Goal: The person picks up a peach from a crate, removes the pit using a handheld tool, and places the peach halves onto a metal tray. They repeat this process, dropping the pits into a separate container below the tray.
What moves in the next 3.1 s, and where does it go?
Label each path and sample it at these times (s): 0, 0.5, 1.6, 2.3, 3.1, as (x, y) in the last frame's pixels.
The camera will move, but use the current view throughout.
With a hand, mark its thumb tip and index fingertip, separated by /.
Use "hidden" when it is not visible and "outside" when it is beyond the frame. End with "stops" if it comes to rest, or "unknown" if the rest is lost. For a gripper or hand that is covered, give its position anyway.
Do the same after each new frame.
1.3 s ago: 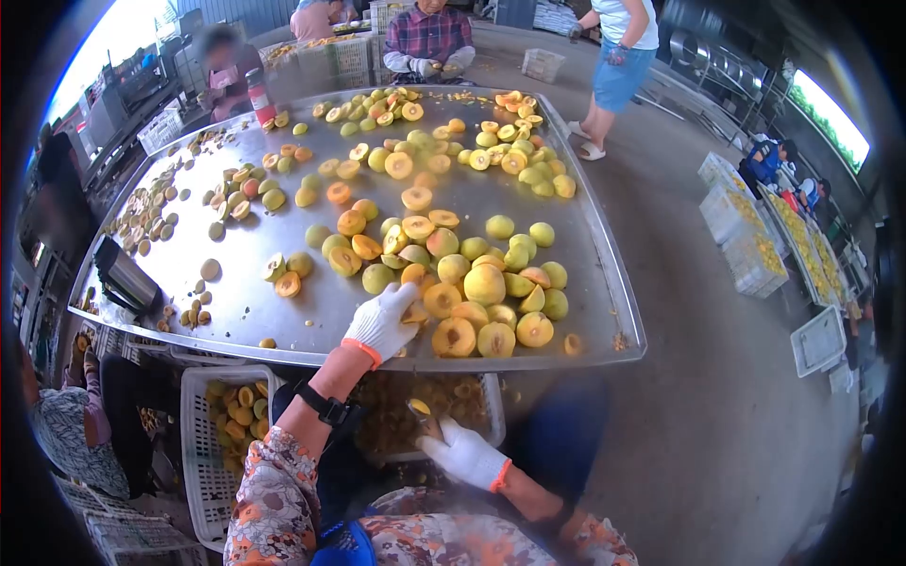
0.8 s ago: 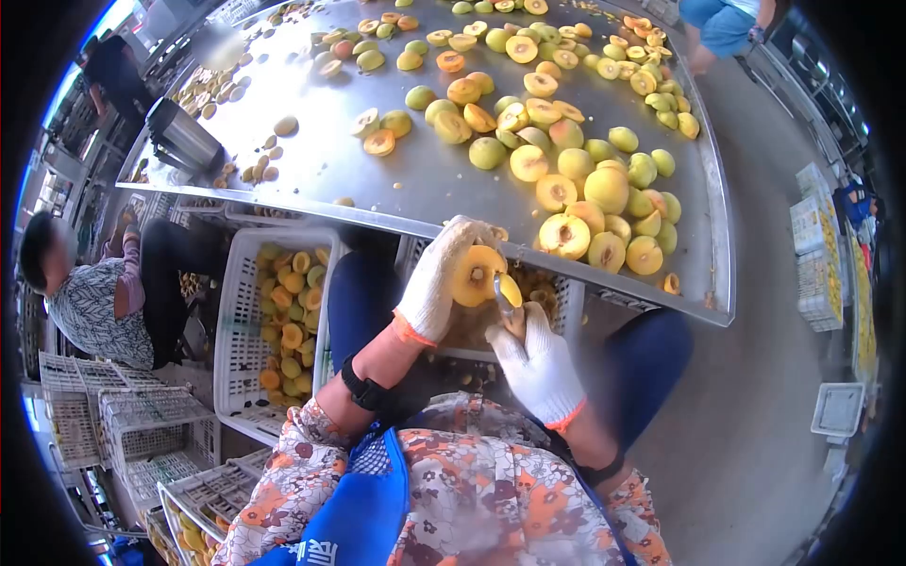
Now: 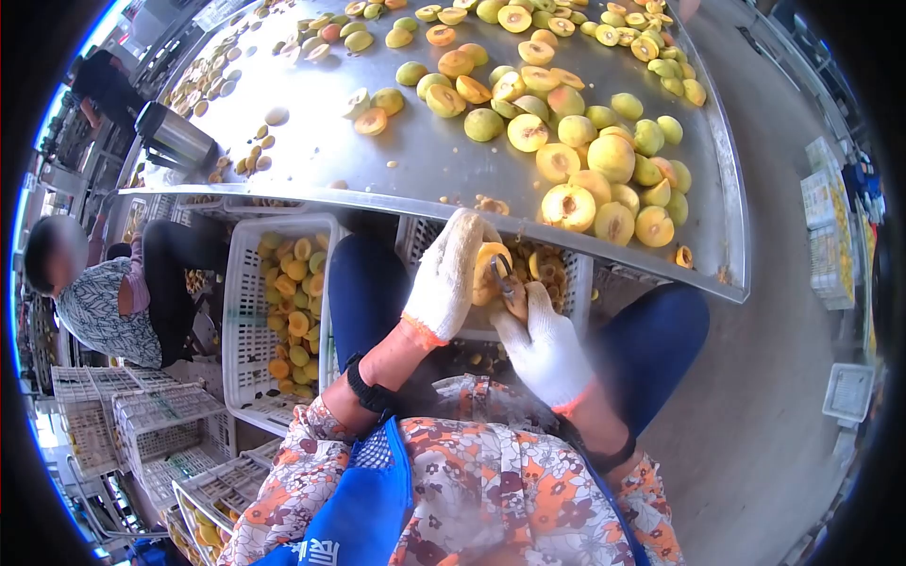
yellow peach half: (488, 272) (493, 276) (480, 285) (504, 272) (484, 297)
pitting knife: (512, 291) (507, 304) (504, 309) (520, 291) (502, 315)
left hand: (462, 223)/(491, 239) (488, 232)/(502, 262) (486, 211)/(504, 265) (490, 232)/(511, 241) (504, 228)/(503, 286)
right hand: (497, 320)/(515, 301) (496, 332)/(511, 307) (495, 334)/(513, 318) (504, 323)/(522, 299) (492, 340)/(502, 330)

